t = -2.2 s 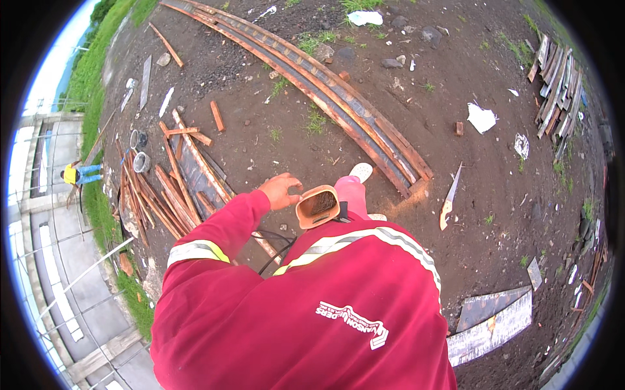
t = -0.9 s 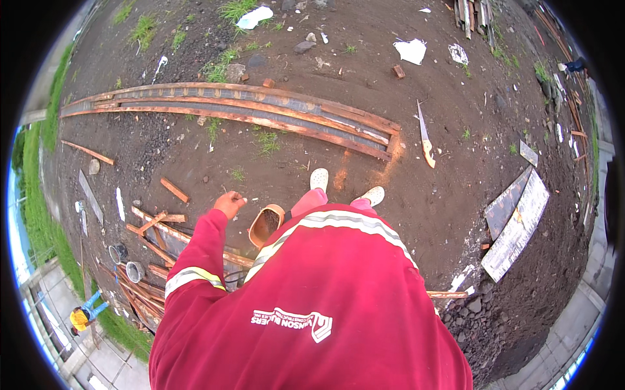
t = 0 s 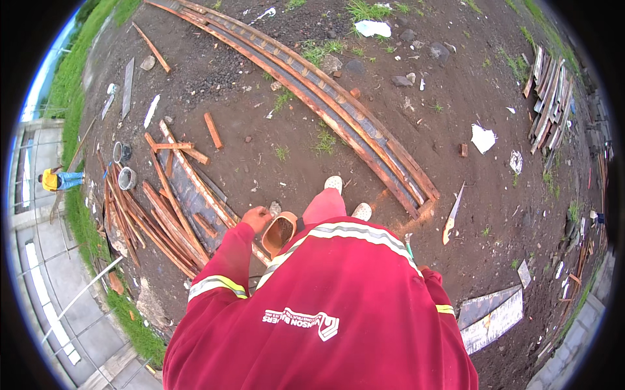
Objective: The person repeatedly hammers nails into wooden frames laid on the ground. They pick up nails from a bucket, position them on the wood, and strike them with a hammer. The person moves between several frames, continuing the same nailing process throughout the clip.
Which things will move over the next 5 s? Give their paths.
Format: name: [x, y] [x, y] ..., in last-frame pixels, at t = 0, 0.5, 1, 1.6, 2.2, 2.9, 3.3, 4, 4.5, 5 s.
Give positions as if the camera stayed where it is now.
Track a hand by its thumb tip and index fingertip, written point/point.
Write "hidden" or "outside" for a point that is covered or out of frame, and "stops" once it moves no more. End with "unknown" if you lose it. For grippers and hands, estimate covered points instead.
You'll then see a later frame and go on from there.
green-handled claw hammer: hidden hidden [391, 130] [383, 93] [377, 105] [397, 176] [401, 209] [393, 263] [368, 245] [349, 274]
left hand: [271, 214]/[266, 214] [247, 189]/[245, 194] [244, 183]/[246, 188] [270, 190]/[270, 196] [250, 173]/[251, 179] [240, 177]/[238, 177] [259, 200]/[256, 195] [266, 207]/[267, 195] [257, 180]/[259, 174] [257, 179]/[257, 174]
right hand: [409, 266]/[412, 273] [411, 215]/[418, 221] [401, 142]/[413, 148] [395, 102]/[402, 105] [389, 115]/[397, 117] [398, 190]/[410, 194] [400, 228]/[402, 235] [382, 275]/[383, 281] [355, 262]/[358, 269] [334, 285]/[334, 292]

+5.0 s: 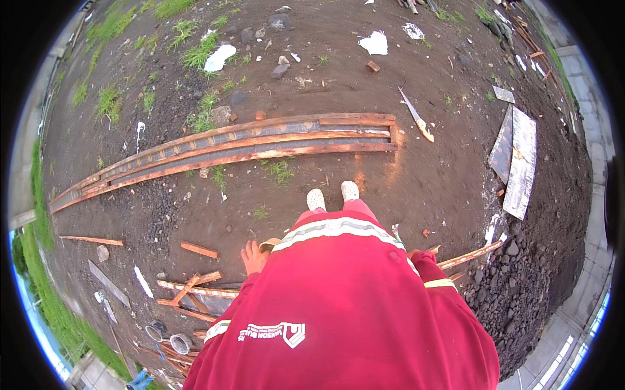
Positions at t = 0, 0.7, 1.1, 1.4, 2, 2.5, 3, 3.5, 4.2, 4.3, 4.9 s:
green-handled claw hammer: [398, 238] [396, 199] [396, 200] [397, 201] [411, 217] [436, 192] [440, 189] [429, 191] [385, 143] [386, 142] [395, 162]
left hand: [270, 252]/[266, 249] [279, 262]/[277, 257] [286, 269]/[282, 262] [286, 261]/[282, 257] [274, 234]/[267, 224] [322, 191]/[316, 184] [372, 130]/[372, 126] [391, 110]/[390, 107] [359, 128]/[359, 128] [358, 127]/[359, 127] [369, 118]/[370, 117]
right hand: [398, 256]/[403, 260] [404, 220]/[410, 222] [411, 218]/[417, 218] [410, 225]/[417, 226] [407, 231]/[408, 236] [431, 202]/[430, 206] [434, 197]/[434, 201] [423, 196]/[422, 201] [379, 139]/[379, 137] [380, 137]/[380, 135] [392, 161]/[389, 165]

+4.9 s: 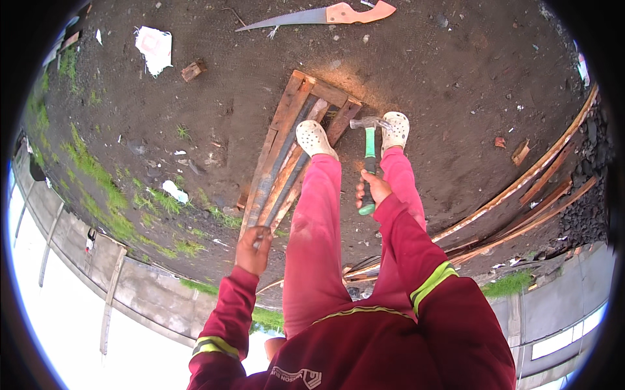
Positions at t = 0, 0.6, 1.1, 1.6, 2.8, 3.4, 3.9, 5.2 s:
green-handled claw hammer: [370, 156] [464, 295] [471, 297] [473, 288] [390, 112] [384, 103] [389, 97] [367, 101]
single metal nail: hidden hidden hidden [300, 323] [331, 85] [332, 85] [332, 85] hidden
left hand: [270, 240]/[268, 236] [278, 355]/[274, 353] [255, 329]/[247, 322] [310, 329]/[311, 319] [333, 85]/[332, 81] [333, 87]/[331, 85] [333, 84]/[331, 81] [311, 138]/[307, 131]
right hand: [362, 171]/[363, 179] [444, 330]/[451, 319] [442, 327]/[449, 318] [451, 332]/[460, 323] [382, 144]/[386, 145] [377, 133]/[382, 133] [375, 126]/[380, 126] [361, 125]/[366, 126]

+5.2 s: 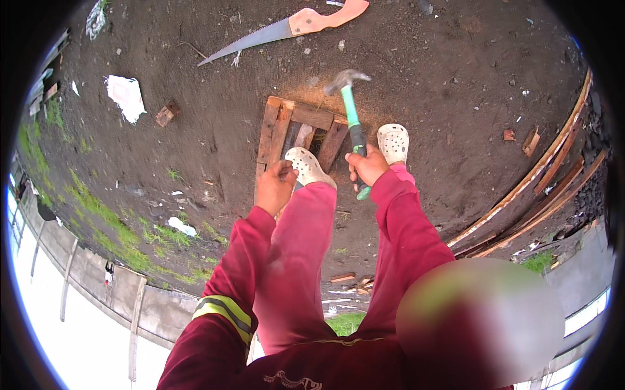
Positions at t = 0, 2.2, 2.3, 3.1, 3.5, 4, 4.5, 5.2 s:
green-handled claw hammer: [353, 121] [494, 57] [429, 69] [378, 91] [347, 112] [394, 156] [451, 161] [349, 234]
left hand: [297, 173]/[293, 165] [388, 241]/[383, 234] [389, 240]/[384, 233] [397, 246]/[393, 235] [402, 239]/[397, 230] [332, 242]/[333, 236] [401, 302]/[405, 299] [407, 313]/[413, 308]
right hand: [350, 150]/[357, 151] [468, 34]/[473, 39] [402, 82]/[408, 86] [367, 131]/[373, 133] [359, 140]/[368, 141] [426, 181]/[443, 169] [489, 181]/[506, 177] [385, 236]/[397, 229]

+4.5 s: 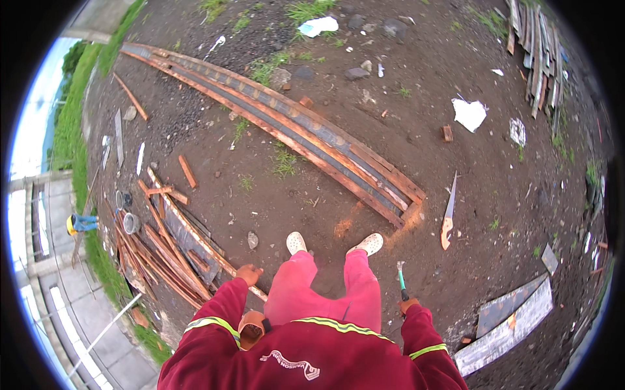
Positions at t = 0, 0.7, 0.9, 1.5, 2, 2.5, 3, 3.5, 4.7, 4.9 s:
green-handled claw hammer: [402, 283] [379, 235] [346, 217] [307, 127] [244, 95] [197, 75] [176, 55] [179, 92] [123, 107] [120, 108]
left hand: [262, 270]/[256, 270] [210, 272]/[211, 276] [209, 269]/[212, 273] [202, 251]/[209, 256] [167, 212]/[172, 219] [169, 199]/[173, 201] [127, 165]/[131, 165] [109, 154]/[112, 156] [109, 176]/[111, 178] [98, 169]/[100, 172]
right hand: [398, 302]/[402, 309] [384, 258]/[391, 264] [356, 236]/[368, 242] [312, 140]/[326, 134] [243, 91]/[254, 91] [198, 80]/[203, 82] [177, 62]/[182, 60] [175, 101]/[177, 102] [123, 106]/[124, 105] [124, 111]/[125, 111]

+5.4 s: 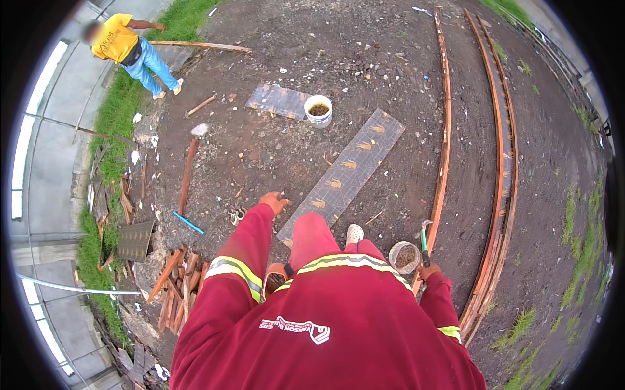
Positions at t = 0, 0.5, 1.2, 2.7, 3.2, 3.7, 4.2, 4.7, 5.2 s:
green-handled claw hammer: [425, 246] [350, 165] [341, 188] [336, 187] [355, 184] [389, 215] [403, 248] [368, 253] [469, 240]
bunch of rusty nails: hidden hidden hidden hidden [307, 108] [335, 102] [320, 105] [389, 135] [443, 226]
left hand: [286, 201]/[279, 198] [304, 120]/[300, 117] [316, 123]/[310, 116] [307, 117]/[305, 116] [307, 104]/[306, 104] [332, 101]/[334, 102] [318, 105]/[319, 105] [388, 128]/[390, 131] [451, 217]/[448, 221]
right hand: [417, 267]/[423, 271] [340, 178]/[342, 182] [330, 192]/[332, 197] [325, 188]/[328, 199] [340, 189]/[342, 196] [373, 227]/[376, 235] [387, 265]/[388, 272] [348, 253]/[345, 261] [452, 236]/[449, 234]

